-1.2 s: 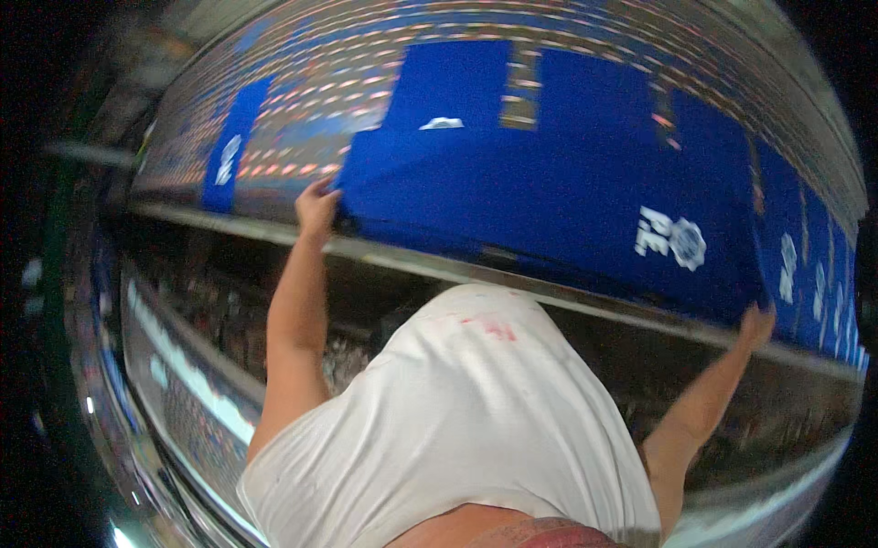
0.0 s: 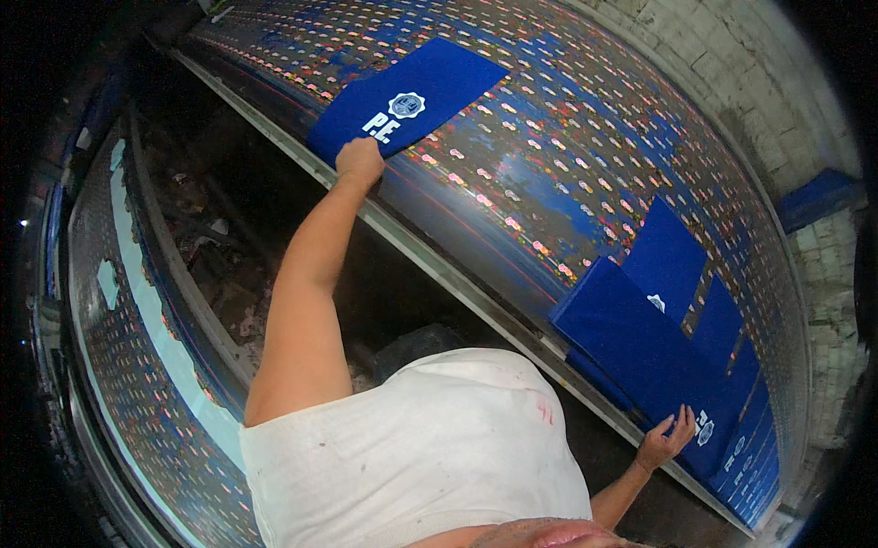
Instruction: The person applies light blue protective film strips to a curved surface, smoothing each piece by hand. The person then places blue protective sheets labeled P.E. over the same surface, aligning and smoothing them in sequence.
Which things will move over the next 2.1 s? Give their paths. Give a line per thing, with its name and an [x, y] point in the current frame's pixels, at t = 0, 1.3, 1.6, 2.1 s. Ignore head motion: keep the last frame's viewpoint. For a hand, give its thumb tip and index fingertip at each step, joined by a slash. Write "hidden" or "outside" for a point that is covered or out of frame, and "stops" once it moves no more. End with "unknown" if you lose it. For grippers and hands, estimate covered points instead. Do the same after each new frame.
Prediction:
blue P.E. fabric sheet: [403, 100] [435, 252] [505, 256] [627, 388]
left hand: [369, 152]/[366, 151] [440, 220]/[437, 202] [557, 202]/[600, 182] [730, 412]/[754, 416]
right hand: [676, 417]/[685, 404] [481, 269]/[484, 235] [488, 290]/[522, 235] [573, 391]/[648, 353]

